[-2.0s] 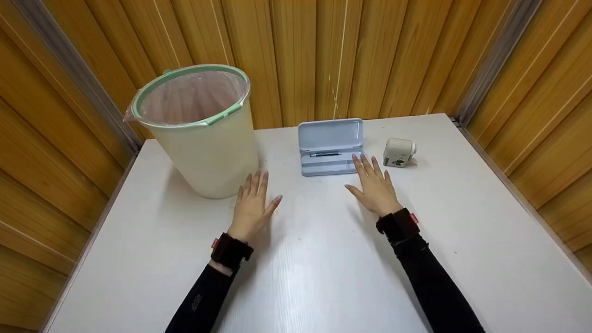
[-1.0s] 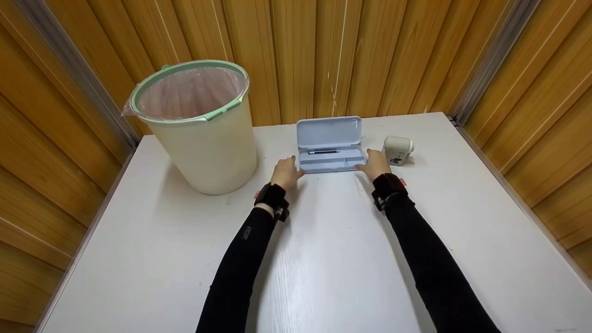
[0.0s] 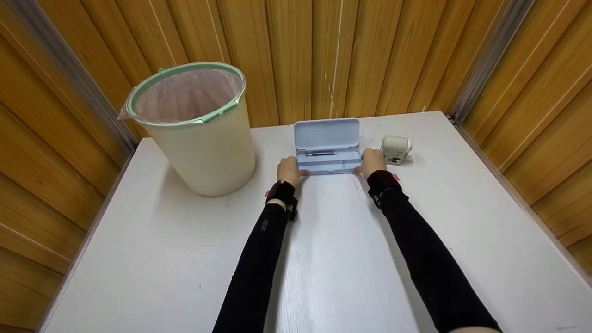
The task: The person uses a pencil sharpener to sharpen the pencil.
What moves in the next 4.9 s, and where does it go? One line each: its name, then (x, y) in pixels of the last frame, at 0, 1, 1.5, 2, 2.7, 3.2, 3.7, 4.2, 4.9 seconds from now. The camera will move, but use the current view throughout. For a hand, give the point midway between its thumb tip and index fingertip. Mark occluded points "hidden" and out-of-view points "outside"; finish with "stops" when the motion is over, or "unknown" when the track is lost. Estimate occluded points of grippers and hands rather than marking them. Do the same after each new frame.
light blue pencil case: (327, 148) (319, 160) (313, 168) (306, 178) (302, 193) stops
dark pencil: (321, 154) (313, 165) (307, 174) (300, 183) (295, 198) stops
left hand: (308, 173) (297, 184) (291, 194) (283, 206) (277, 224) (276, 227) (276, 216) (293, 206) (294, 204)
right hand: (363, 170) (356, 182) (350, 189) (344, 200) (342, 219) stops

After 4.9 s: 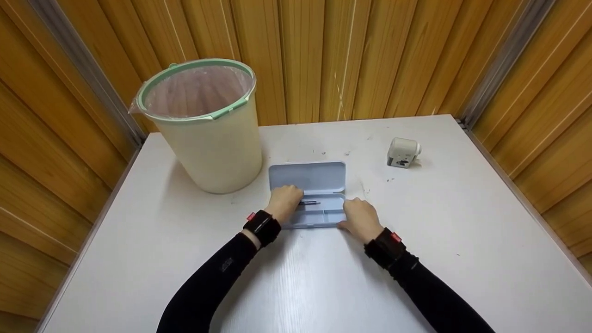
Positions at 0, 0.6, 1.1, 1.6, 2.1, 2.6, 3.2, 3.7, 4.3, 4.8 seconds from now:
dark pencil: (302, 203) (300, 194) (299, 186) (297, 187) (296, 189) (295, 190) (292, 191) (293, 191) (294, 192) (299, 195)
white hand-crank pencil sharpener: (402, 153) (402, 153) (402, 153) (402, 153) (402, 153) (400, 154) (401, 155) (397, 164) (382, 181) (376, 195)
left hand: (299, 204) (297, 198) (301, 191) (299, 192) (296, 194) (295, 195) (292, 196) (292, 196) (293, 197) (299, 200)
right hand: (347, 222) (348, 222) (348, 224) (369, 170) (396, 147) (406, 149) (406, 152) (401, 161) (387, 179) (381, 194)

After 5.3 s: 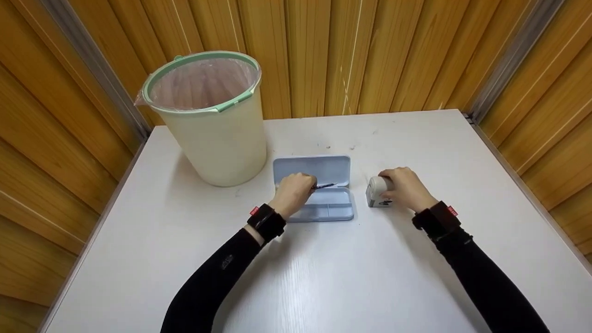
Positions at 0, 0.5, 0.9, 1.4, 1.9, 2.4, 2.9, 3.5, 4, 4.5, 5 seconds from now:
dark pencil: (317, 188) (336, 188) (348, 188) (352, 187) (358, 186) (362, 185) (367, 185) hidden hidden (353, 185) (353, 185)
left hand: (318, 192) (335, 191) (348, 191) (352, 190) (358, 189) (362, 189) (368, 188) (384, 191) (393, 192) (390, 190) (391, 187)
right hand: (386, 190) (386, 191) (386, 191) (385, 191) (385, 191) (385, 191) (385, 190) (397, 184) (408, 201) (405, 204) (407, 209)

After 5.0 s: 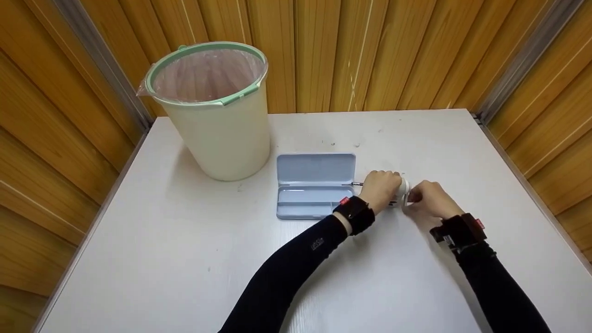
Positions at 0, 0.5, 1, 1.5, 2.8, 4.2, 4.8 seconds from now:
right hand: (411, 209) (419, 210) (421, 206) (423, 189) (412, 195) (413, 212) (422, 207)

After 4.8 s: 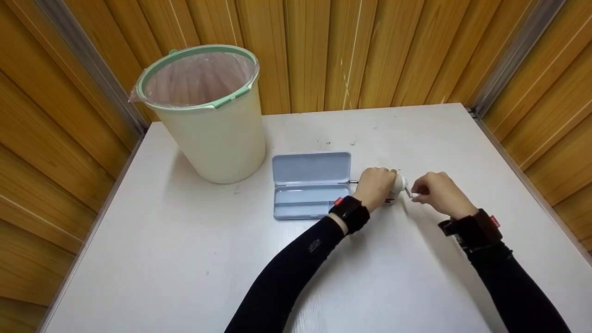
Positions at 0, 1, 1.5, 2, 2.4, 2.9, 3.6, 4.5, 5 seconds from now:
right hand: (418, 202) (420, 180) (419, 174) (411, 166) (408, 169) (407, 173) (408, 197) (419, 204) (421, 192)

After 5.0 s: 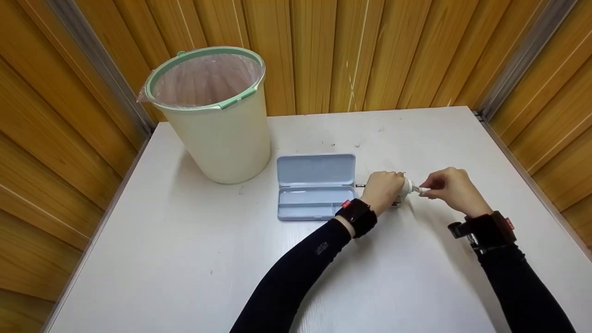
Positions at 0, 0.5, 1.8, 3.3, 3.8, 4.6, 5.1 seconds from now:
right hand: (426, 195) (427, 188) (416, 169) (411, 174) (412, 176) (415, 204) (421, 208)

